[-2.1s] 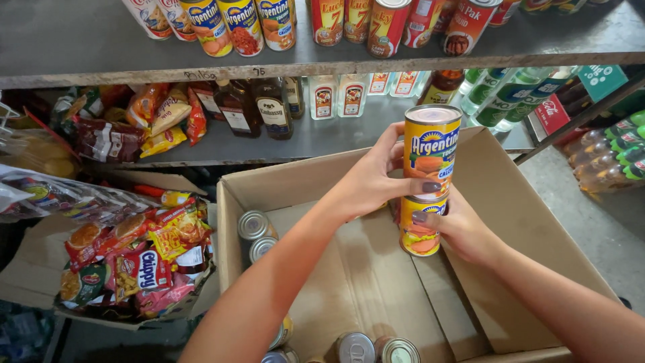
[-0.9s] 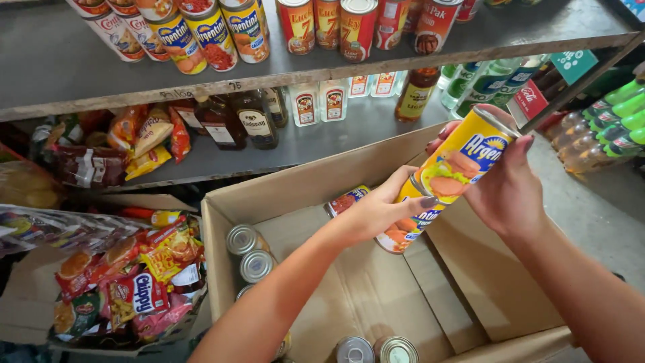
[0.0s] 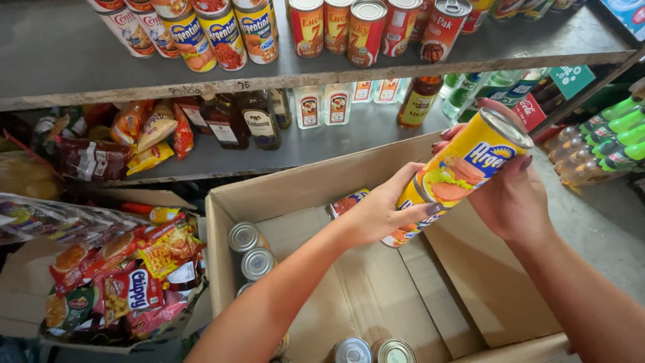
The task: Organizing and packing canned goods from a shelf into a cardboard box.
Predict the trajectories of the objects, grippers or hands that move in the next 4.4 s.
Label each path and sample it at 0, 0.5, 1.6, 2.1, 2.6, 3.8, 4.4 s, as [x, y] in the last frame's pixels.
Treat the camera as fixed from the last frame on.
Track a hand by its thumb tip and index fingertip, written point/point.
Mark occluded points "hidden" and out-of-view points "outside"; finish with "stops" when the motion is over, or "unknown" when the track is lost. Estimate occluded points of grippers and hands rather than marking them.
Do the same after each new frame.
yellow Argentina tocino can: [411, 215] [397, 189] [261, 110] [225, 110] [206, 91] [171, 61] [165, 56]
yellow Argentina meat loaf can: [474, 159] [437, 117] outside [104, 4] outside stops
left hand: [436, 209]/[432, 175] [410, 183]/[410, 141] [203, 93]/[181, 33] [169, 77]/[92, 32] [145, 52]/[74, 16] [137, 23]/outside [131, 25]/[94, 14]
right hand: [529, 158]/[482, 103] [490, 158]/[457, 126] [229, 160]/[220, 120] [192, 154]/[188, 118] [175, 124]/[174, 91] [215, 115]/[217, 66] [219, 116]/[219, 69]

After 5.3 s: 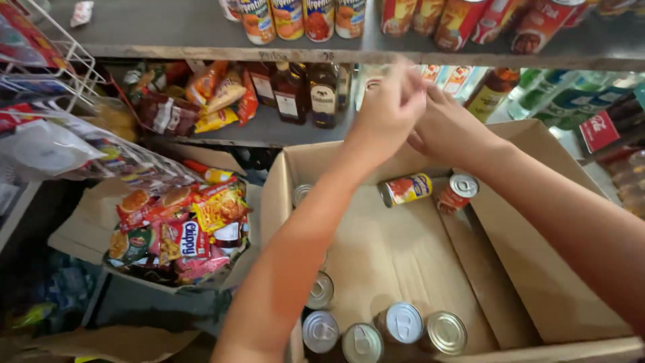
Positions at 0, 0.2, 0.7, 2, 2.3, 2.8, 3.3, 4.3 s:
yellow Argentina meat loaf can: [303, 195] [303, 195] [303, 195] [447, 200] [503, 161] [430, 129] [445, 155] [455, 155]
yellow Argentina tocino can: hidden hidden hidden [506, 149] [533, 140] [459, 193] [445, 219] [440, 222]
left hand: [421, 94]/[417, 79] [375, 217]/[373, 198] [345, 228]/[363, 195] [446, 165]/[430, 169] [475, 120]/[474, 118] [404, 88]/[409, 96] [450, 114]/[433, 115] [476, 120]/[443, 112]
right hand: [407, 136]/[400, 105] [441, 203]/[427, 173] [438, 234]/[427, 202] [521, 158]/[502, 148] [545, 149]/[522, 142] [482, 200]/[459, 178] [456, 223]/[440, 198] [451, 223]/[437, 198]

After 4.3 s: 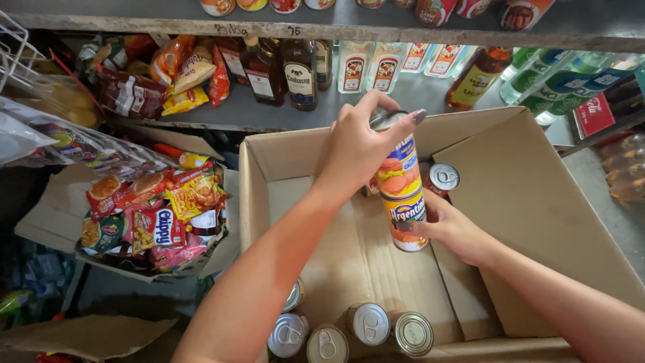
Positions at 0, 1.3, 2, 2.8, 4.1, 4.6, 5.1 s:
yellow Argentina meat loaf can: [395, 158] [448, 128] [449, 131] [473, 127] [488, 128] outside outside
yellow Argentina tocino can: [407, 220] [431, 205] [430, 207] [432, 201] [431, 194] [376, 72] outside
left hand: [418, 121]/[391, 110] [452, 181]/[435, 106] [449, 186]/[437, 107] [452, 189]/[451, 101] [465, 187]/[459, 98] [397, 34]/outside outside
right hand: [404, 227]/[394, 199] [436, 207]/[421, 173] [436, 207]/[421, 168] [442, 206]/[429, 158] [433, 205]/[429, 158] [378, 81]/[382, 1] outside

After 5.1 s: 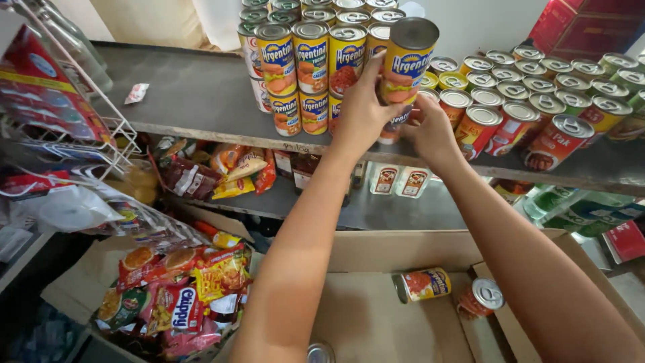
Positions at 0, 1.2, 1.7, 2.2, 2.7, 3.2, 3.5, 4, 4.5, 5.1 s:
yellow Argentina meat loaf can: [405, 63] [392, 78] [396, 82] [389, 81] [386, 78] [382, 77] [392, 77] [390, 77] [393, 85] [420, 87]
yellow Argentina tocino can: [394, 123] [387, 129] [389, 132] [386, 132] [384, 132] [382, 129] [384, 127] [381, 126] [384, 133] [401, 132]
dark green can: hidden hidden hidden hidden [413, 72] [413, 72] [414, 80] [416, 89] [427, 96] outside
red Lucky 7 can: [453, 107] [413, 122] [416, 126] [418, 129] [440, 136] [460, 138] [464, 134] stops
left hand: [410, 102]/[391, 51] [402, 110]/[369, 69] [405, 111]/[372, 70] [403, 111]/[374, 72] [399, 114]/[374, 74] [398, 110]/[370, 73] [400, 111]/[368, 65] [396, 110]/[365, 68] [399, 120]/[369, 76] [415, 122]/[393, 77]
right hand: [392, 128]/[394, 96] [401, 92]/[412, 64] [400, 104]/[419, 65] [399, 103]/[412, 73] [436, 118]/[438, 92] [451, 118]/[449, 96] [437, 98]/[440, 75] [421, 84]/[426, 78] [428, 108]/[424, 79] outside

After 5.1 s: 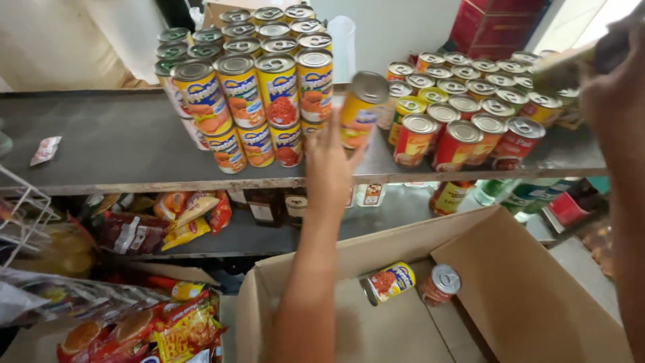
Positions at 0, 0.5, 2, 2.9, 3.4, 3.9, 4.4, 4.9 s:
yellow Argentina meat loaf can: [362, 111] [391, 115] [383, 99] [356, 59] [335, 42] [327, 40] stops
yellow Argentina tocino can: [352, 157] [378, 159] [376, 151] [351, 107] [333, 87] [330, 76] stops
dark green can: [564, 71] [556, 146] [556, 136] stops
left hand: [364, 145]/[333, 104] [392, 149]/[367, 106] [364, 135]/[363, 121] [364, 164]/[352, 145] [361, 166]/[352, 148] stops
right hand: [584, 77]/[606, 53] [573, 121]/[590, 100] [371, 137]/[393, 120] [342, 98]/[367, 81] [326, 77]/[350, 62] [324, 66]/[337, 55] stops

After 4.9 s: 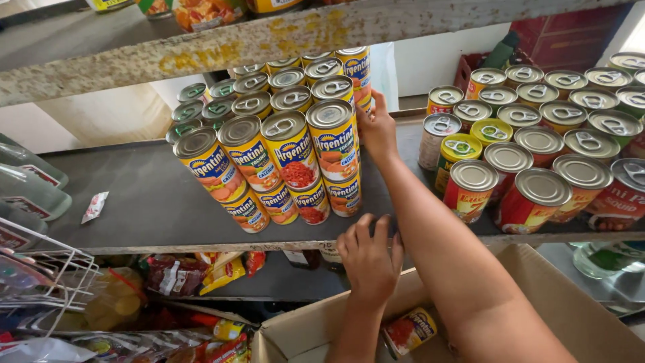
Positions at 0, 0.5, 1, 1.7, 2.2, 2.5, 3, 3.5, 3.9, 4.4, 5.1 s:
Argentina corned beef can: [409, 332] [409, 332] [409, 332] [409, 332] [409, 332] [409, 332] [409, 332] [409, 332] [409, 332] [409, 332] outside
large open cardboard box: [433, 325] [433, 325] [433, 325] [433, 325] [433, 325] [433, 325] [433, 325] [433, 325] outside outside outside
left hand: [398, 237]/[386, 215] [398, 237]/[386, 216] [400, 236]/[386, 215] [399, 236]/[387, 217] [399, 236]/[386, 215] [398, 237]/[386, 216] [398, 235]/[388, 216] [406, 241]/[397, 212] [434, 302]/[417, 297] outside/[469, 357] outside
right hand: [355, 105]/[366, 89] [356, 107]/[364, 89] [355, 102]/[364, 85] [357, 104]/[362, 88] [353, 116]/[368, 84] [355, 110]/[373, 91] [365, 103]/[393, 76] [442, 249]/[436, 227] [482, 341]/[481, 315] outside/[544, 361] outside

